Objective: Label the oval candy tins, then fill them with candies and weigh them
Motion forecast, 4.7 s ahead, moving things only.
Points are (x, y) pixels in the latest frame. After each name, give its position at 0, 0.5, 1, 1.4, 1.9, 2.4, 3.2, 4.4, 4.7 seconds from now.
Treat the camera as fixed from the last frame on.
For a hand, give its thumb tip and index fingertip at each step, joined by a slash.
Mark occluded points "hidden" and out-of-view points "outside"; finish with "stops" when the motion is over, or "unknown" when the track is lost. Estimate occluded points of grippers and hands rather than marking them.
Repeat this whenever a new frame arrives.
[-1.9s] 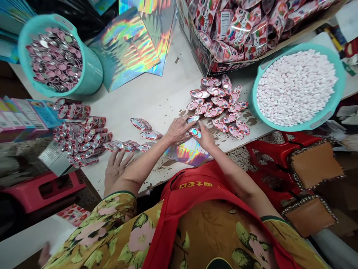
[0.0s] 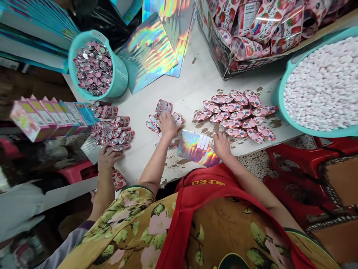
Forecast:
holographic sticker sheet: (198, 148) (200, 147) (205, 147) (209, 148) (213, 155) (211, 149) (211, 149) (211, 150) (209, 147)
oval candy tin: (163, 107) (165, 108) (155, 117) stops
oval candy tin: (177, 119) (172, 125) (168, 130) (164, 134) stops
left hand: (181, 123)/(172, 115) (187, 121)/(180, 109) (176, 126)/(178, 120) (206, 137)/(206, 138) (207, 143)/(213, 140) (204, 145)/(199, 145) (228, 132)/(228, 134) (202, 140)/(203, 136) (195, 139)/(191, 141)
right hand: (212, 144)/(213, 138) (212, 143)/(213, 139) (217, 141)/(214, 139) (220, 141)/(219, 140) (216, 138)/(215, 139) (218, 139)/(215, 134) (242, 135)/(242, 137) (211, 133)/(210, 134) (209, 133)/(209, 131)

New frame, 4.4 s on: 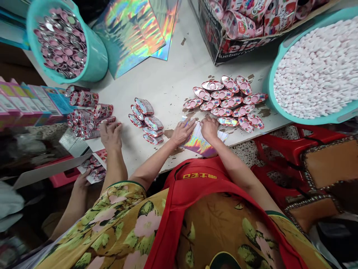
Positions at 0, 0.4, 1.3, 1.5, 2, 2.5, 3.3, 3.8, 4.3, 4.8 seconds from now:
holographic sticker sheet: (201, 140) (199, 136) (197, 134) (197, 134) (197, 137) (194, 134) (187, 127) (187, 127) (187, 127) (193, 133)
oval candy tin: (193, 103) (193, 103) (189, 102) (187, 100) (156, 97) stops
oval candy tin: (202, 93) (202, 93) (202, 93) (202, 93) (202, 93) (202, 93) (202, 93) (203, 95) (192, 92) (174, 92)
left hand: (193, 129)/(194, 126) (185, 128)/(181, 130) (186, 104)/(181, 103) (182, 104)/(183, 106) (188, 120)/(192, 118) (179, 127)/(177, 128) (186, 106)/(179, 109) (194, 88)/(194, 90) (180, 88)/(181, 90) (182, 122)/(186, 119)
right hand: (202, 123)/(201, 123) (200, 122)/(200, 120) (199, 100)/(203, 99) (201, 95)/(204, 90) (193, 121)/(193, 119) (193, 119)/(192, 119) (189, 112)/(195, 118) (207, 96)/(209, 103) (195, 112)/(197, 114) (193, 125)/(194, 118)

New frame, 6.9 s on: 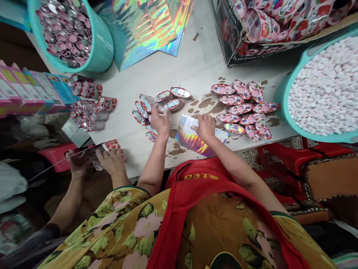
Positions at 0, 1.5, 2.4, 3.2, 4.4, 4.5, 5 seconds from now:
holographic sticker sheet: (200, 137) (202, 138) (202, 138) (201, 138) (215, 168) (223, 178) (256, 218)
oval candy tin: (223, 89) (223, 89) (222, 90) (180, 96) stops
left hand: (170, 109)/(167, 108) (206, 118)/(201, 120) (214, 89)/(215, 79) (183, 126)/(180, 122) (189, 158)/(186, 160) (194, 165)/(191, 166) (240, 211)/(245, 200)
right hand: (193, 125)/(197, 120) (215, 123)/(219, 126) (235, 87)/(236, 90) (219, 147)/(224, 145) (233, 176)/(232, 170) (242, 190)/(240, 181) (267, 228)/(271, 215)

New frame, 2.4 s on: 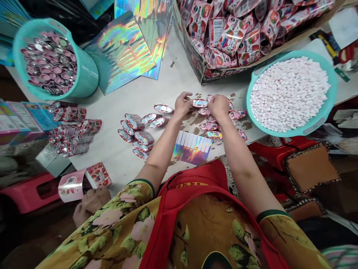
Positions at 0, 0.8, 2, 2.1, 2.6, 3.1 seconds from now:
holographic sticker sheet: (190, 148) (188, 147) (203, 174) (211, 183) (245, 216) (261, 235)
oval candy tin: (200, 103) (163, 111) stops
left hand: (192, 103)/(192, 95) (169, 139)/(166, 135) (177, 168)/(174, 170) (183, 174)/(179, 176) (230, 213)/(232, 200) (279, 250)/(282, 241)
right hand: (209, 100)/(210, 102) (205, 153)/(210, 151) (221, 179)/(219, 173) (230, 191)/(228, 183) (256, 224)/(258, 211) (289, 259)/(294, 252)

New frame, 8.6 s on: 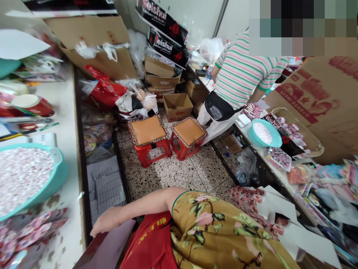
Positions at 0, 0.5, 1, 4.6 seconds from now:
holographic sticker sheet: (106, 248) (113, 238) (93, 256) outside
right hand: (97, 234)/(100, 237) (112, 218)/(115, 220) (109, 223)/(110, 219) (93, 247)/(95, 247)

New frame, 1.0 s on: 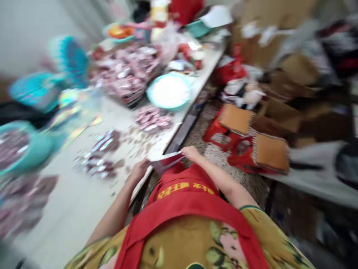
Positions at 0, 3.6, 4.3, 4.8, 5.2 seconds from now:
holographic sticker sheet: (167, 161) (157, 161) (140, 147) stops
bunch of pink oval tins: (153, 119) (153, 119) (150, 116) (153, 123) (142, 119)
left hand: (160, 157)/(158, 155) (148, 157)/(146, 161) (138, 120)/(134, 113) (152, 113)/(152, 113) (139, 124)/(134, 113)
right hand: (181, 154)/(181, 153) (167, 156)/(167, 157) (151, 129)/(156, 130) (155, 127)/(155, 109) (146, 124)/(149, 118)

